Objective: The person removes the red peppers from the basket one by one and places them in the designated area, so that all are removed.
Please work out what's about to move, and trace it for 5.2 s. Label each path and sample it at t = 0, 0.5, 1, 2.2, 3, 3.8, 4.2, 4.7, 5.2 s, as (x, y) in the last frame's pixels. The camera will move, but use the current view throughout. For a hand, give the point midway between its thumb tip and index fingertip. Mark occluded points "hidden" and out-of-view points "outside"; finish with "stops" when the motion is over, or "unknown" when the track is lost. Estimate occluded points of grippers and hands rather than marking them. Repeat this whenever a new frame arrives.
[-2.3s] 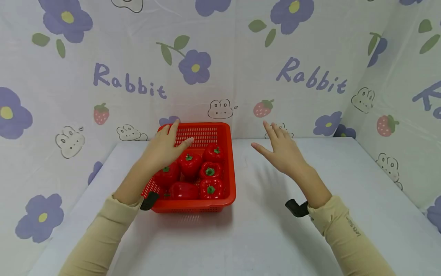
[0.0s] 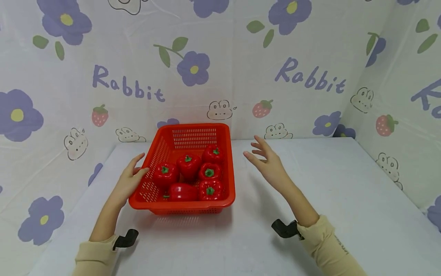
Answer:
red bell pepper: (211, 191) (211, 191) (211, 191) (206, 191) (199, 192) (201, 182) (207, 174) (228, 158) (253, 151)
right hand: (250, 144) (232, 147) (214, 163) (209, 186) (202, 188) (202, 179) (208, 170) (227, 153) (250, 145)

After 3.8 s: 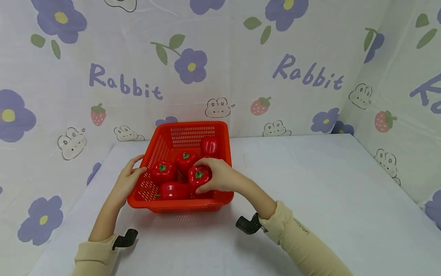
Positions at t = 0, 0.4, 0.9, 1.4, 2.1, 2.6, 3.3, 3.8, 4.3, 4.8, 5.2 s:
red bell pepper: (200, 177) (206, 168) (227, 152) (251, 145) (258, 155) (259, 160) stops
right hand: (201, 175) (207, 165) (226, 148) (248, 141) (255, 150) (256, 154) (257, 151) (255, 141) (238, 135) (212, 143) (199, 155)

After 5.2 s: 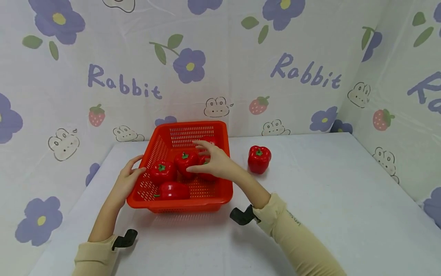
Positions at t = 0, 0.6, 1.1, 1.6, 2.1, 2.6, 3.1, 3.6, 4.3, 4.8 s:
red bell pepper: (174, 191) (174, 191) (174, 191) (169, 190) (168, 190) (166, 190) (167, 189) (164, 187) (168, 176) (173, 169)
right hand: (198, 154) (185, 169) (177, 178) (177, 185) (175, 184) (174, 185) (174, 187) (173, 182) (177, 171) (183, 164)

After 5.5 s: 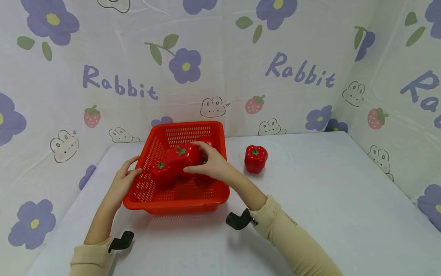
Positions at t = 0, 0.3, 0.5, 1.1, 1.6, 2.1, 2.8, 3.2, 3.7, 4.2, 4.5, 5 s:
red bell pepper: (185, 158) (199, 151) (207, 148) (234, 141) (258, 137) (280, 139) (286, 154) (281, 156) stops
right hand: (195, 154) (206, 149) (214, 145) (238, 139) (262, 135) (282, 137) (286, 150) (282, 151) (284, 154) (284, 152) (284, 150) (289, 145)

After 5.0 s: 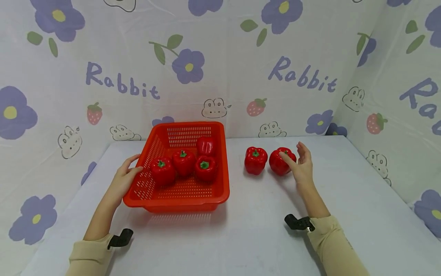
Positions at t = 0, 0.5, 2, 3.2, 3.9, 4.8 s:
right hand: (289, 147) (287, 135) (210, 143) (205, 156) (206, 157) (204, 162)

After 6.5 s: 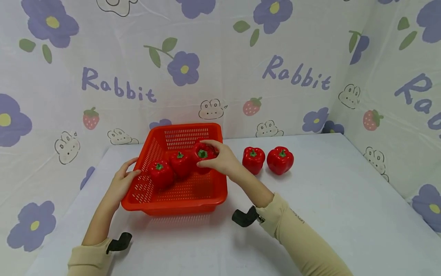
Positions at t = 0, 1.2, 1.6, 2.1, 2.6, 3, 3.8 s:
red bell pepper: (204, 157) (272, 139) (293, 140) (310, 147) (309, 158) (308, 163) (306, 164)
right hand: (206, 151) (270, 132) (290, 134) (306, 139) (306, 150) (303, 155) (303, 145)

